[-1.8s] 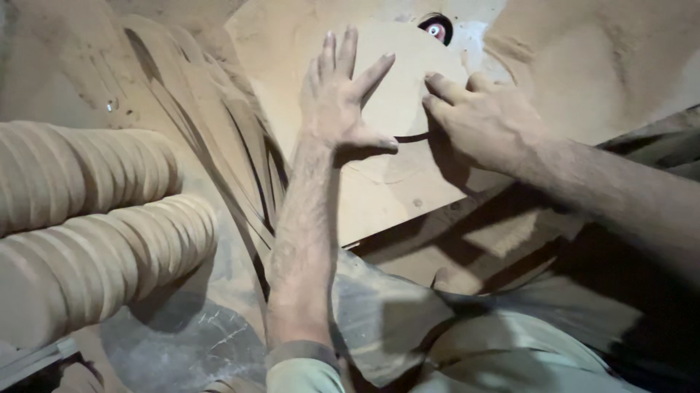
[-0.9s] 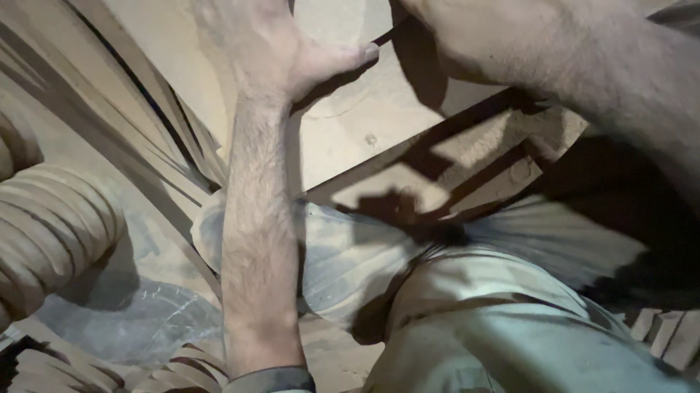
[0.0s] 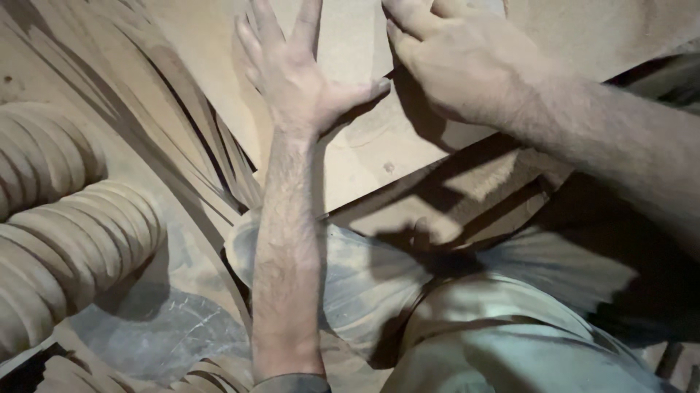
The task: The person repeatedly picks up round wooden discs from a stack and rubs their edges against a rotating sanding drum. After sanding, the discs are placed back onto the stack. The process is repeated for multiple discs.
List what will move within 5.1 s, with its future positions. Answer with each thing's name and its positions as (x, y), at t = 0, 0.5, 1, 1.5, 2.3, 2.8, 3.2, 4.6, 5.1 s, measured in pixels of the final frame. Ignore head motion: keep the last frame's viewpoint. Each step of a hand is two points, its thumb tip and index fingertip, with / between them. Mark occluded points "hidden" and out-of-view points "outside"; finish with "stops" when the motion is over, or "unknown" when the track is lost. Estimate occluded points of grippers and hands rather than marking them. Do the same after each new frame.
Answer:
oval wooden disc: (345, 33) (338, 19) outside (351, 0) (367, 17) outside outside outside outside
left hand: (380, 85)/outside (387, 59)/outside (361, 30)/outside (367, 33)/(308, 0) (384, 115)/(341, 3) (376, 32)/outside (390, 52)/outside (358, 17)/outside (360, 4)/outside
right hand: (430, 74)/(394, 22) (448, 105)/(401, 37) (404, 72)/(379, 15) (410, 88)/(388, 44) (425, 85)/(395, 30) (448, 79)/(397, 11) (436, 92)/(404, 46) outside unknown

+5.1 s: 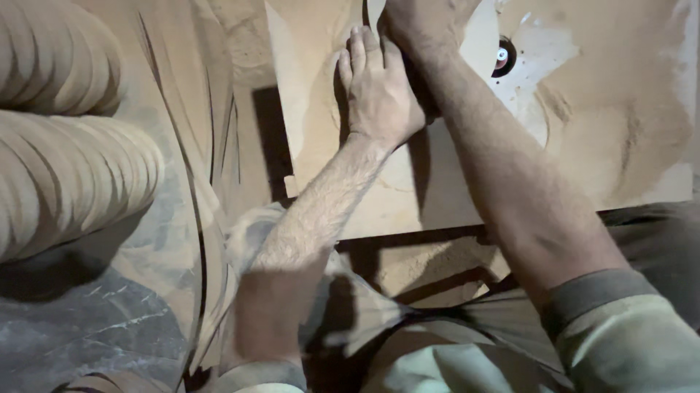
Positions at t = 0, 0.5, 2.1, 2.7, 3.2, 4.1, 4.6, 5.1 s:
oval wooden disc: (440, 49) (437, 31) (444, 43) (424, 38) (416, 54) (436, 62) (398, 239) (363, 304)
left hand: (418, 90)/(383, 36) (367, 5)/outside (440, 158)/(439, 122) (343, 23)/outside (346, 51)/(330, 6) (440, 186)/(405, 117) (395, 294)/(393, 271) (287, 333)/(254, 296)

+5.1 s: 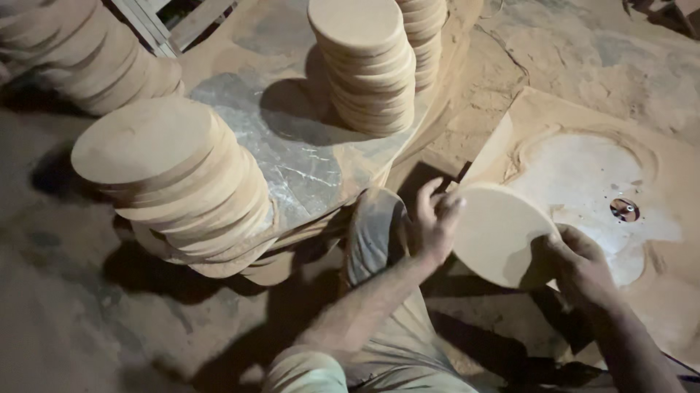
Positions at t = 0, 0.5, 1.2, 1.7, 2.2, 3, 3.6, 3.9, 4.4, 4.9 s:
oval wooden disc: (503, 236) (374, 3) outside outside stops
oval wooden disc: (144, 140) (144, 140) (144, 140) (144, 140) (147, 122) (410, 143) (534, 201) (505, 159) (537, 234) (518, 219)
left hand: (464, 205)/(443, 185) outside outside outside (204, 153)/(125, 114) (373, 115)/(376, 101) (532, 190)/(529, 186) (518, 188)/(516, 174) (539, 245)/(554, 233) (500, 238)/(517, 242)
right hand: (548, 239)/(535, 234) (522, 229)/(511, 218) (496, 267)/(498, 259) (483, 290)/(489, 271) (483, 292)/(489, 272) (515, 284)/(528, 250) (596, 252)/(629, 230) (597, 258)/(610, 244) outside outside

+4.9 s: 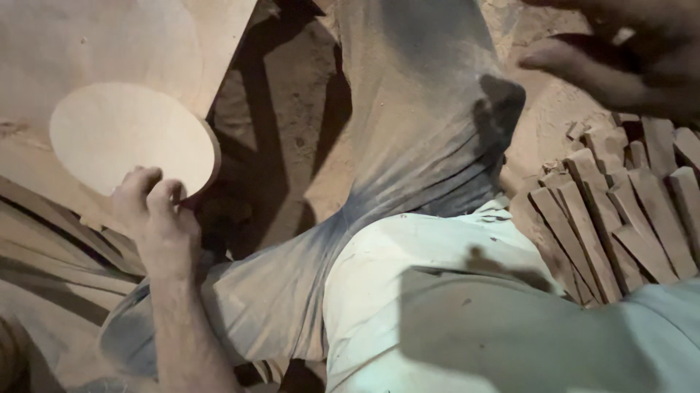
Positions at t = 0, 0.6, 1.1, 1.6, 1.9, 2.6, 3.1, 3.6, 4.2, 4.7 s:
oval wooden disc: (133, 142) (139, 164) (105, 177) (70, 181) (64, 180) (51, 168) (44, 170) (43, 159) (56, 173) (65, 179)
left hand: (179, 194)/(177, 183) (217, 210)/(139, 153) (228, 204)/(142, 134) (217, 212)/(120, 129) (215, 206)/(117, 126) (205, 205)/(103, 111) (206, 198)/(89, 108) (213, 162)/(66, 99) (204, 136)/(80, 106) (200, 151)/(69, 91)
right hand: (529, 58)/(522, 10) (321, 149)/(301, 117) (253, 186)/(197, 131) (233, 205)/(181, 137) (228, 201)/(173, 138) (223, 188)/(171, 133) (230, 166)/(161, 128) (235, 130)/(160, 113) (198, 139)/(154, 122) (72, 103)/(84, 95)

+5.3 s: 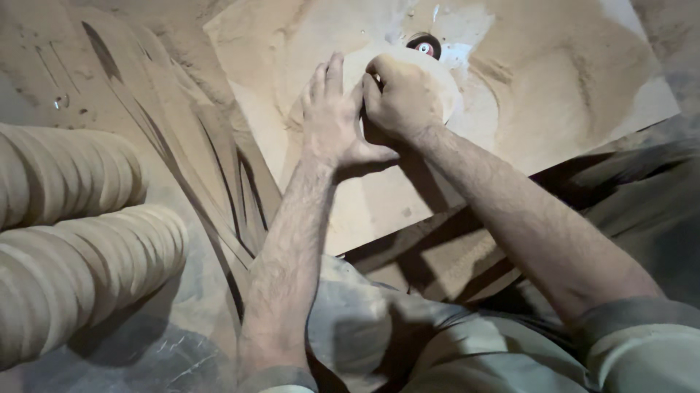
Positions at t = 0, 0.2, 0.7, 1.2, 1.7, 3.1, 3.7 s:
oval wooden disc: (394, 96) (392, 97) (391, 102) (395, 106) (378, 108) (387, 108) (382, 93)
left hand: (391, 154)/(366, 73) (397, 153)/(361, 75) (413, 159)/(353, 99) (412, 149)/(354, 103) (394, 144)/(349, 102) (400, 152)/(358, 125) (383, 144)/(361, 131)
right hand: (368, 78)/(371, 75) (363, 76)/(368, 73) (357, 89)/(366, 87) (348, 88)/(358, 83) (347, 83)/(352, 80) (356, 74)/(354, 72) (342, 67)/(342, 64)

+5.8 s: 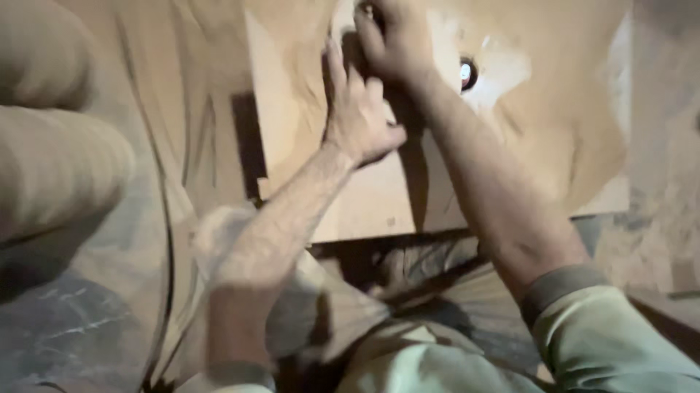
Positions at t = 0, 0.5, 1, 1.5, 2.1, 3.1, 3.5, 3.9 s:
oval wooden disc: (394, 71) (398, 83) (417, 87) (415, 62) (412, 55) (405, 88) (399, 84) (398, 77)
left hand: (401, 130)/(375, 102) (410, 155)/(383, 92) (374, 142)/(379, 32) (405, 125)/(380, 11) (418, 125)/(366, 43) (412, 141)/(385, 46) (405, 122)/(385, 40) (421, 100)/(387, 53)
right hand: (361, 18)/(362, 15) (392, 67)/(394, 61) (387, 65)/(385, 65) (371, 40)/(374, 39) (377, 15)/(380, 16) (397, 37)/(397, 31) (390, 21)/(392, 15) unknown

